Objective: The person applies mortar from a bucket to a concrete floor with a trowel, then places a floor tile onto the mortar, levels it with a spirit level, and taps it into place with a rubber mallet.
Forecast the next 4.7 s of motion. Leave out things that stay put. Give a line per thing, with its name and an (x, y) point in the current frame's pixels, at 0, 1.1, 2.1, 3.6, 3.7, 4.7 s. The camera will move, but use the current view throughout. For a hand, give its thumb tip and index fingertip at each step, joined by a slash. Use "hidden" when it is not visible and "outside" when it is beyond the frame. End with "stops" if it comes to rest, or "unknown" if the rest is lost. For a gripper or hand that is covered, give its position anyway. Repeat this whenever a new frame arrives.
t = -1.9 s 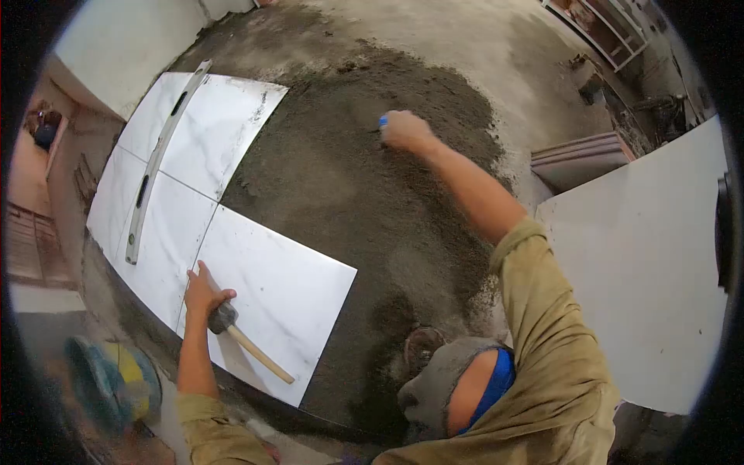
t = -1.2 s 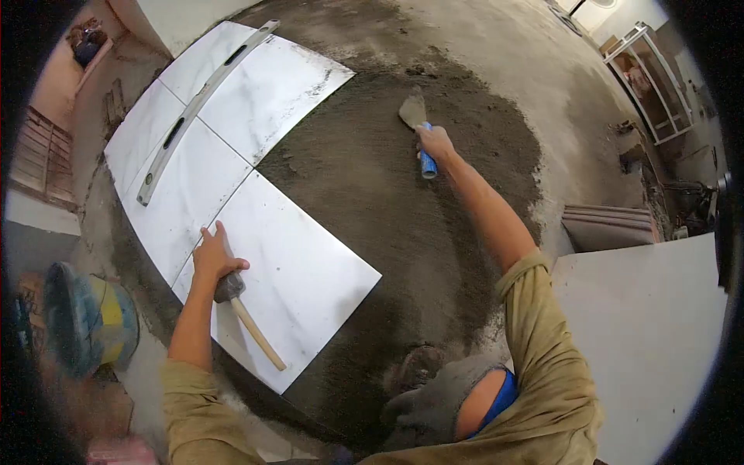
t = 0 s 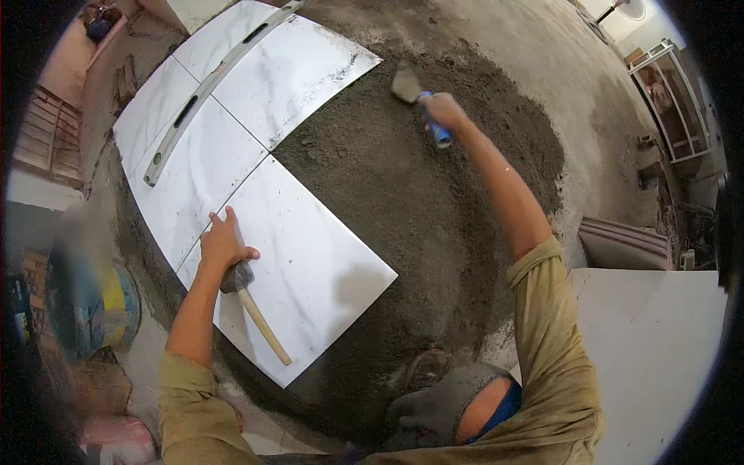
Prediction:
blue-handled trowel: (422, 99) (370, 142) (353, 171) (354, 151) (340, 175) (335, 169)
right hand: (422, 100)/(424, 112) (367, 143)/(376, 154) (364, 183)/(358, 155) (352, 152)/(359, 168) (342, 174)/(352, 188) (343, 175)/(347, 166)

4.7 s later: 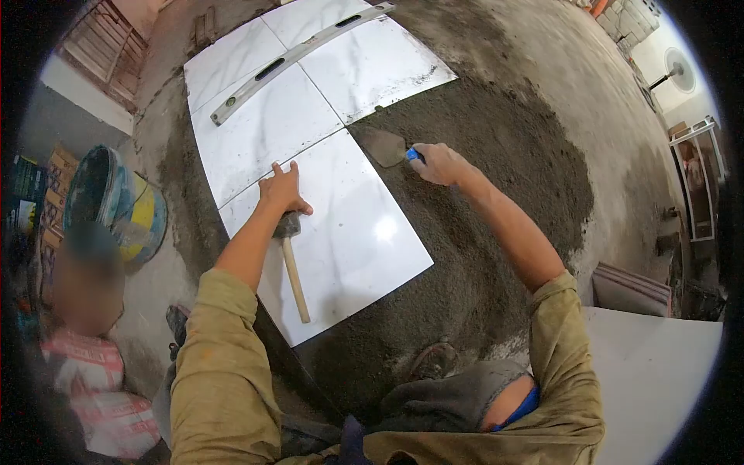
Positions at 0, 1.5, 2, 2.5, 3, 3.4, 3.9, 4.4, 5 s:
blue-handled trowel: (407, 153) (478, 147) (433, 177) (470, 194) (480, 262) (474, 271) (479, 256) (517, 242) (553, 222)
right hand: (414, 160)/(417, 154) (478, 146)/(485, 155) (440, 182)/(448, 175) (476, 198)/(476, 190) (486, 278)/(494, 266) (480, 284)/(490, 277) (483, 271)/(490, 262) (520, 256)/(524, 250) (554, 234)/(559, 228)

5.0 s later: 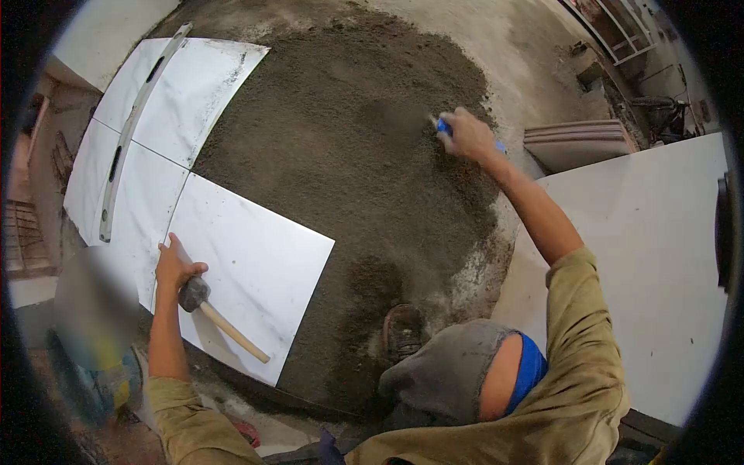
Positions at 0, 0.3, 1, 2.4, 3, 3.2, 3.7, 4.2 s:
blue-handled trowel: (436, 123) (416, 111) (355, 162) (309, 128) (304, 143) (303, 144) (291, 175) (328, 120)
right hand: (444, 136)/(447, 125) (420, 120)/(423, 111) (366, 169)/(367, 158) (315, 142)/(319, 124) (315, 164)/(320, 146) (317, 164)/(323, 147) (301, 197)/(305, 177) (334, 134)/(337, 124)

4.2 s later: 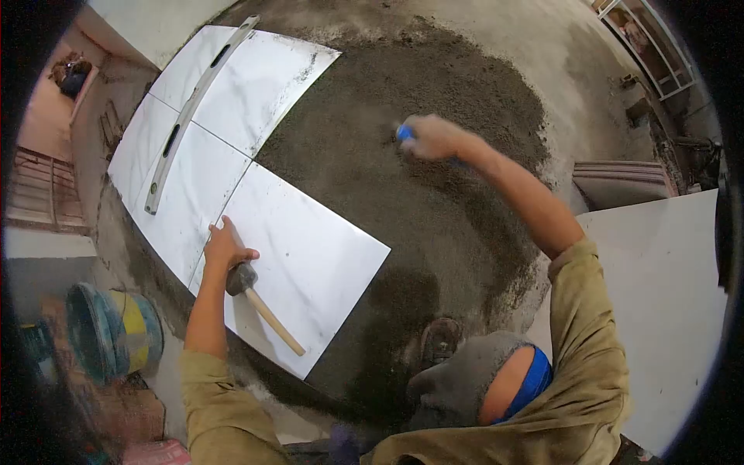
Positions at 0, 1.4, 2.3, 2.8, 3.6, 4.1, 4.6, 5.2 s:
blue-handled trowel: (401, 133) (395, 83) (380, 87) (403, 113) (507, 175) (470, 238) (471, 155) (453, 106)
left hand: (254, 259)/(220, 216) (254, 258)/(219, 216) (255, 261)/(221, 215) (250, 262)/(219, 219) (139, 331)/(142, 329) (141, 322)/(143, 316) (116, 339)/(122, 329) (108, 368)/(114, 348)
right hand: (406, 147)/(409, 138) (389, 86)/(393, 86) (378, 89)/(383, 88) (405, 123)/(406, 122) (519, 176)/(516, 180) (489, 245)/(495, 232) (481, 166)/(486, 161) (448, 109)/(448, 111)

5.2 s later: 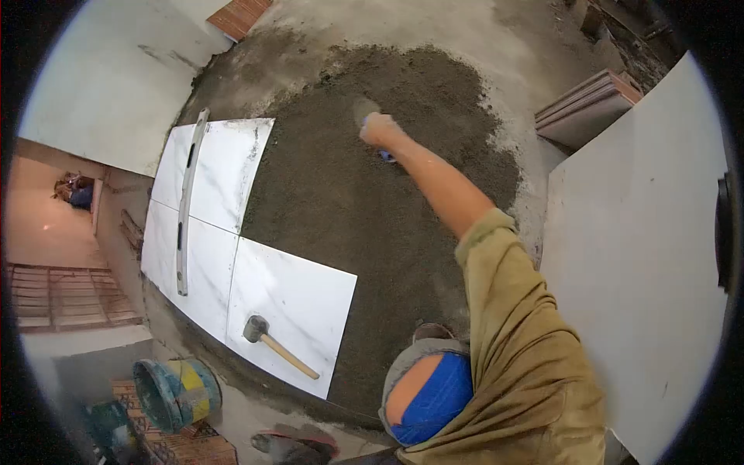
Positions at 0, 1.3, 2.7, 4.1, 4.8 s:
blue-handled trowel: (373, 126) (492, 270) (495, 260) stops
white marble-pattern tile with brown back: hidden (586, 428) (599, 461) (266, 202) (288, 213)
left hand: (163, 403)/(168, 392) (208, 253)/(206, 244) (195, 242)/(194, 226) (208, 286)/(229, 265) (217, 279)/(238, 261)
right hand: (366, 132)/(371, 132) (464, 330)/(479, 332) unknown

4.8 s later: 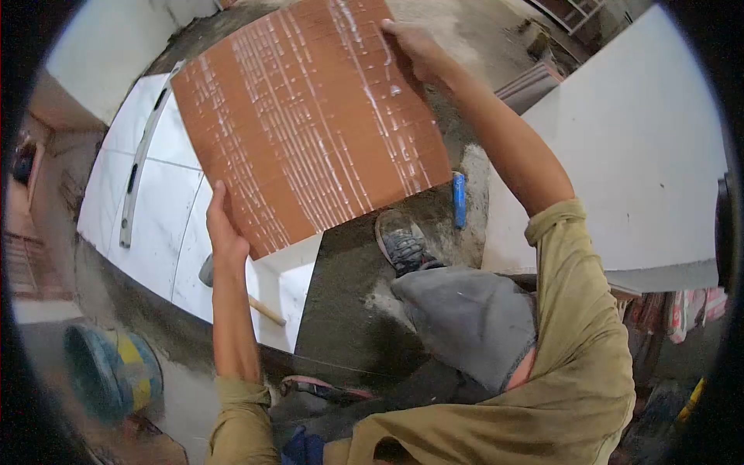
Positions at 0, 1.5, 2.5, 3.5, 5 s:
white marble-pattern tile with brown back: (314, 122) (336, 74) (283, 136) (281, 139) (288, 148)
left hand: (220, 182)/(238, 172) (294, 149)/(296, 137) (258, 185)/(243, 174) (256, 189)/(244, 179) (259, 195)/(232, 184)
right hand: (384, 21)/(376, 37) (416, 45)/(404, 29) (347, 104)/(342, 113) (341, 109)/(338, 117) (339, 134)/(353, 142)

